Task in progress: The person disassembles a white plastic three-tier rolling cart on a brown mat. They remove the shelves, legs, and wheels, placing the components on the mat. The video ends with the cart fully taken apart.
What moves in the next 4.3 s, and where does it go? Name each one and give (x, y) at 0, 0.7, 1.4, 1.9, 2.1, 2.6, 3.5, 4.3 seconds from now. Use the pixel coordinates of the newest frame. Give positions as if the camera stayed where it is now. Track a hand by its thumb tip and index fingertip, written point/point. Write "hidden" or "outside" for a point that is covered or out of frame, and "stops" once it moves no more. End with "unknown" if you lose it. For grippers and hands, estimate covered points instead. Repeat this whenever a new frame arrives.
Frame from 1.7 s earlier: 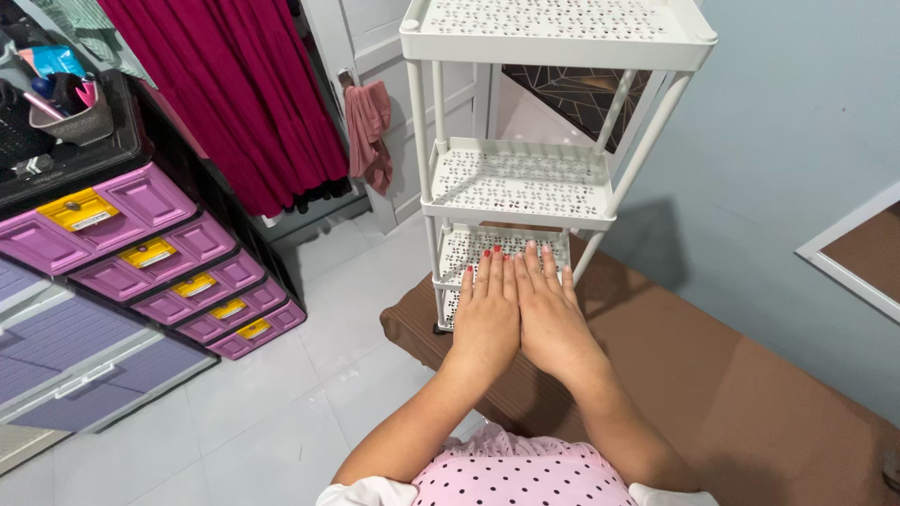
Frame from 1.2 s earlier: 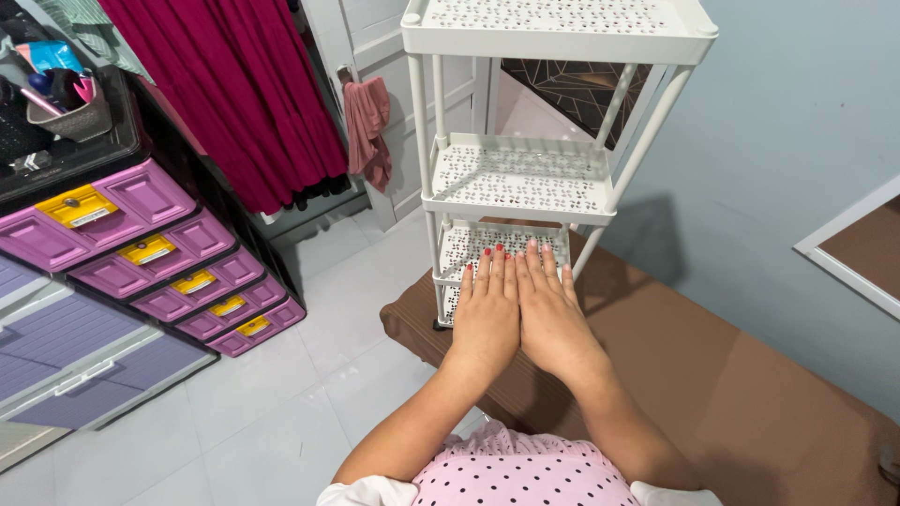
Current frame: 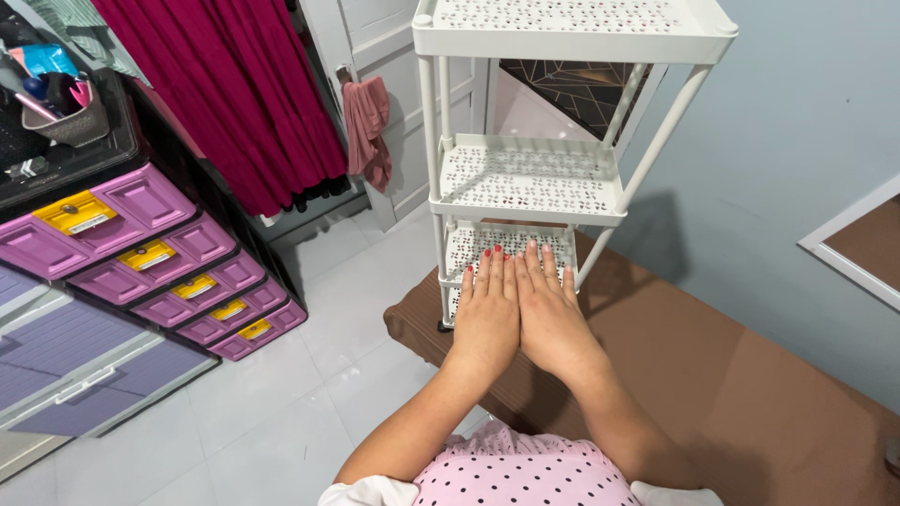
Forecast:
white plastic rolling cart: (529, 188) (529, 188) (537, 195) (535, 197) (522, 192) (551, 175) (574, 275) (565, 291)
white perforated shelf tray: (570, 22) (570, 22) (575, 34) (594, 13) (572, 11) (797, 17) (737, 290) (726, 308)
white plastic pole: (624, 105) (624, 105) (639, 90) (638, 107) (625, 101) (724, 102) hidden hidden
white plastic pole: (444, 98) (444, 98) (467, 87) (457, 98) (447, 90) (554, 162) (695, 257) (679, 279)
white plastic pole: (430, 126) (430, 126) (453, 115) (438, 128) (422, 118) (527, 53) (714, 239) (697, 261)
left hand: (508, 303)/(508, 258) (507, 305)/(508, 250) (462, 215)/(464, 221) (451, 281)/(445, 290) (459, 279)/(478, 284) (466, 262)/(460, 256) (544, 270)/(536, 261) (517, 318)/(513, 291)
right hand: (524, 305)/(520, 254) (519, 303)/(521, 251) (568, 219)/(583, 199) (573, 240)/(567, 217) (564, 225)/(547, 203) (597, 220)/(587, 200) (613, 352)/(631, 348) (617, 367)/(628, 368)

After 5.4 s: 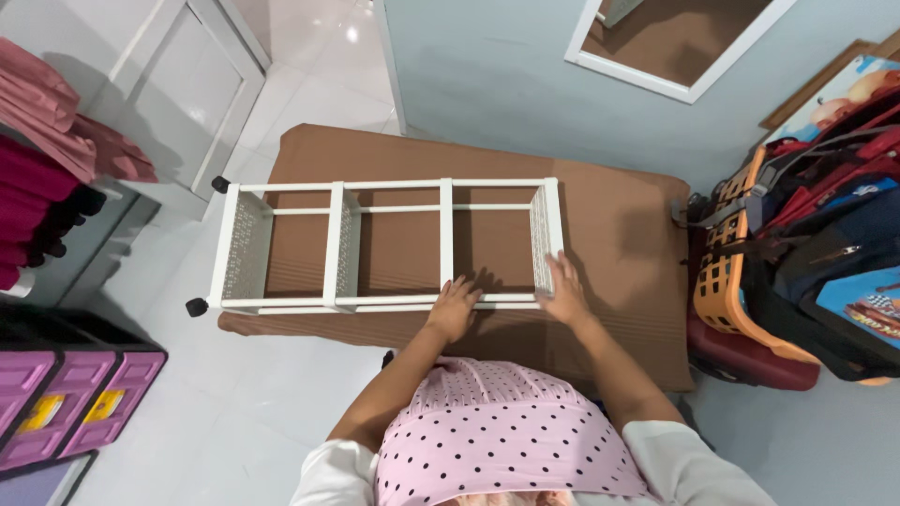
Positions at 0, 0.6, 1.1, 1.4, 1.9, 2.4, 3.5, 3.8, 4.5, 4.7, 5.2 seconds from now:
white plastic rolling cart: (394, 245) (397, 248) (399, 246) (403, 247) (405, 260) (398, 255) (395, 257) (397, 245) (409, 235) stops
white perforated shelf tray: (547, 239) (557, 236) (553, 242) (560, 245) (565, 259) (561, 256) (561, 265) (564, 256) (566, 247) stops
white plastic pole: (492, 298) (513, 300) (508, 302) (506, 304) (512, 309) (508, 310) (509, 314) (510, 306) (529, 304) (527, 302) (531, 294)
white plastic pole: (492, 207) (493, 207) (494, 207) (498, 208) (511, 213) (510, 213) (511, 219) (512, 210) (492, 212) stops
white plastic pole: (498, 183) (496, 181) (499, 185) (502, 190) (512, 202) (514, 199) (517, 207) (512, 200) (502, 204) stops
left hand: (472, 313)/(479, 290) (471, 303)/(474, 300) (479, 288)/(476, 284) (489, 242)/(482, 225) (481, 198)/(481, 194) (474, 195)/(476, 194) (473, 200)/(478, 196) (514, 222)/(514, 215) (541, 212)/(548, 200) (543, 215)/(549, 203) (543, 208)/(538, 207)
right hand: (537, 298)/(550, 252) (560, 276)/(574, 267) (553, 250)/(574, 240) (550, 212)/(570, 196) (555, 196)/(556, 185) (557, 211)/(578, 199) (560, 228)/(576, 226) (559, 238)/(575, 235) stops

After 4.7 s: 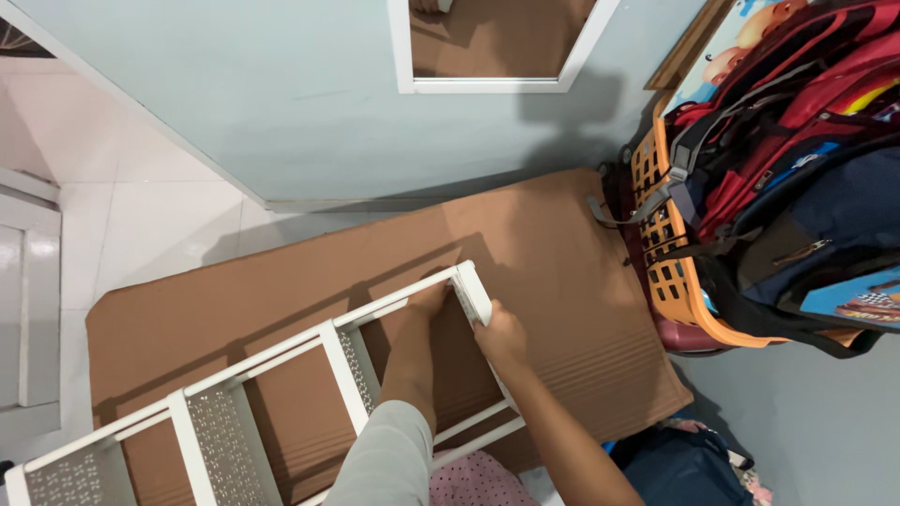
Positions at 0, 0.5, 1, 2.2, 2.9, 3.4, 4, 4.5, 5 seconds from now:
white plastic rolling cart: (288, 419) (284, 420) (273, 420) outside outside outside stops
white perforated shelf tray: (488, 335) (488, 331) (489, 319) (567, 321) (573, 324) (576, 320) (592, 315) (580, 330) (547, 331)
white plastic pole: (471, 420) (470, 423) (473, 420) (559, 348) (578, 391) (578, 393) (599, 345) (608, 321) (649, 331)
white plastic pole: (387, 311) (391, 309) (396, 308) (407, 336) (419, 342) (429, 332) stops
white plastic pole: (397, 297) (396, 302) (399, 304) (403, 327) (415, 328) (418, 319) stops
left hand: (452, 284)/(453, 266) (448, 281)/(443, 274) (445, 269)/(438, 275) (382, 465)/(367, 444) (444, 461)/(415, 433) (580, 436)/(577, 408) (614, 379)/(607, 365) (580, 381)/(586, 382) (583, 388)/(581, 380)
right hand: (475, 321)/(489, 314) (480, 321)/(493, 315) (487, 318)/(500, 312) (548, 368)/(551, 350) (576, 422)/(570, 407) (594, 427)/(603, 400) (614, 393)/(617, 376) (636, 372)/(624, 358) (673, 378)/(639, 399)

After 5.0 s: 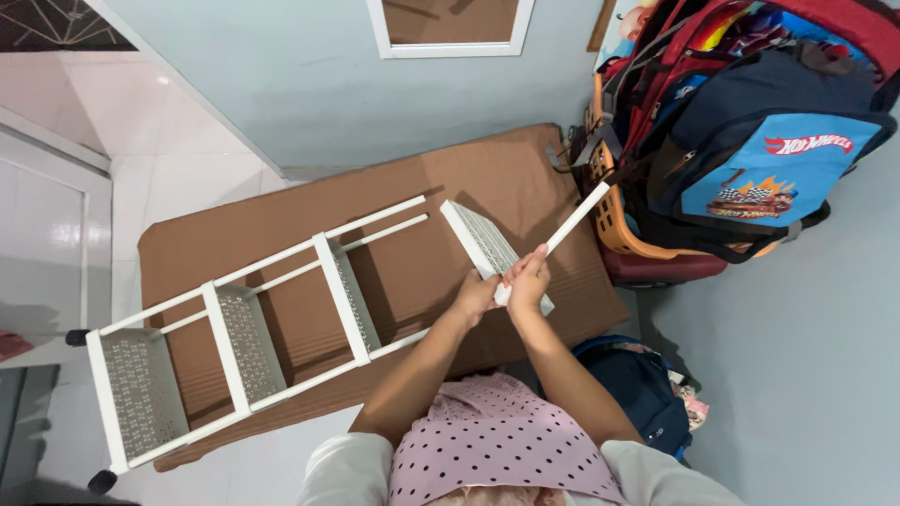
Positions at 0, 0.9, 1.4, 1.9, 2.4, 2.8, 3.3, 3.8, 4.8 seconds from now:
white plastic rolling cart: (260, 337) (260, 337) (249, 345) (242, 348) (222, 323) (225, 307) (131, 366) (33, 412) (162, 315)
white perforated shelf tray: (492, 256) (508, 266) stops
white plastic pole: (557, 239) (531, 226) (523, 251) (494, 263) (478, 271) stops
white plastic pole: (384, 233) (384, 233) (381, 239) (375, 240) (347, 158) (322, 90) (93, 92) outside (220, 156)
white plastic pole: (374, 218) (374, 218) (370, 226) (366, 227) (302, 137) (230, 60) outside outside (20, 175)
left hand: (497, 274)/(499, 271) (481, 309)/(481, 291) (357, 333)/(316, 320) (348, 341)/(334, 342) (318, 285)/(296, 291) (286, 280)/(260, 266) (84, 418)/(81, 363) outside outside
right hand: (546, 246)/(524, 264) (533, 257)/(538, 251) (526, 276)/(535, 273) (488, 289)/(496, 272) (421, 271)/(412, 268) (378, 263)/(369, 247) (245, 358)/(227, 318) (120, 398)/(92, 371) (259, 308)/(258, 297)

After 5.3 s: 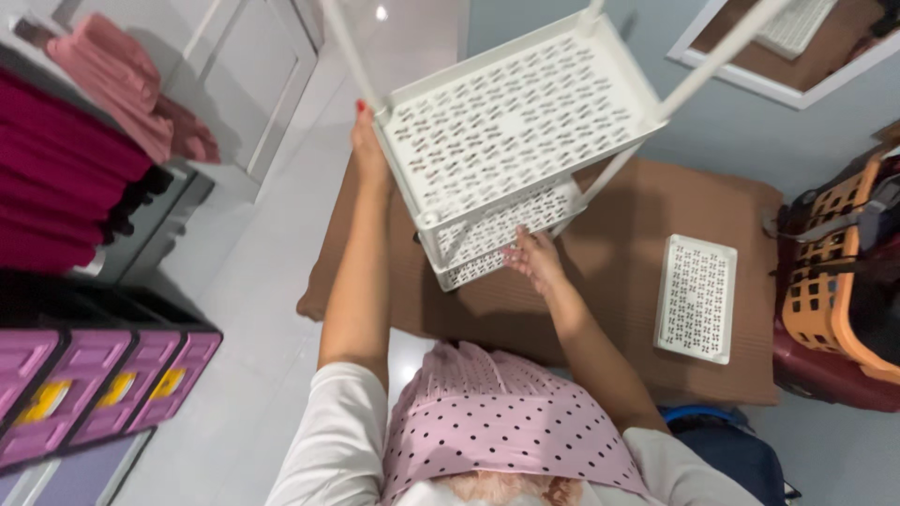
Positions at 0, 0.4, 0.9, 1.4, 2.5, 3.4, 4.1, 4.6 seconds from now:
white plastic rolling cart: (506, 169) (492, 174) (481, 170) (476, 166) (488, 180) (504, 197) stops
white plastic pole: (724, 52) (713, 21) (718, 9) outside (754, 103) (701, 319) hidden hidden
white plastic pole: (595, 10) outside stops
left hand: (361, 108)/(391, 112) (336, 130)/(318, 117) (608, 173)/(586, 160) (595, 167)/(574, 159) (597, 181)/(587, 153) (650, 320)/(644, 308) (613, 271)/(612, 258) (521, 275)/(521, 263)
right hand: (522, 229)/(522, 229) (658, 172)/(665, 153) (674, 89)/(646, 100) (705, 47)/(653, 103) (761, 161)/(707, 170) (707, 351)/(711, 333) (696, 273)/(707, 272) (635, 231)/(676, 222)

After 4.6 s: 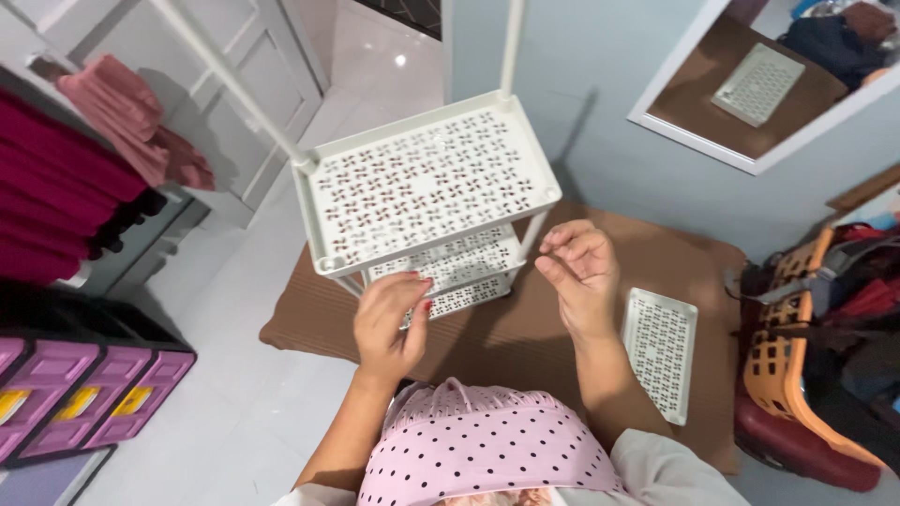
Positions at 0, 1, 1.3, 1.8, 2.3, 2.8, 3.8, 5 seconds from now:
white plastic rolling cart: (429, 211) (425, 234) (423, 241) (427, 234) (423, 241) (421, 243) (421, 254) (421, 254)
white plastic pole: (512, 48) (578, 67) (573, 68) (595, 57) (647, 66) (654, 225) (663, 371) hidden
left hand: (424, 297)/(423, 285) (309, 221)/(298, 185) (314, 215)/(295, 185) (501, 245)/(504, 204) (497, 249)/(501, 205) (498, 251)/(498, 219) (597, 337)/(601, 325) (280, 177)/(286, 168)
right hand: (538, 263)/(570, 257) (557, 238)/(541, 232) (551, 141)/(567, 116) (551, 105)/(547, 131) (603, 83)/(591, 127) (641, 265)/(631, 261) (657, 396)/(669, 380) (315, 176)/(323, 132)

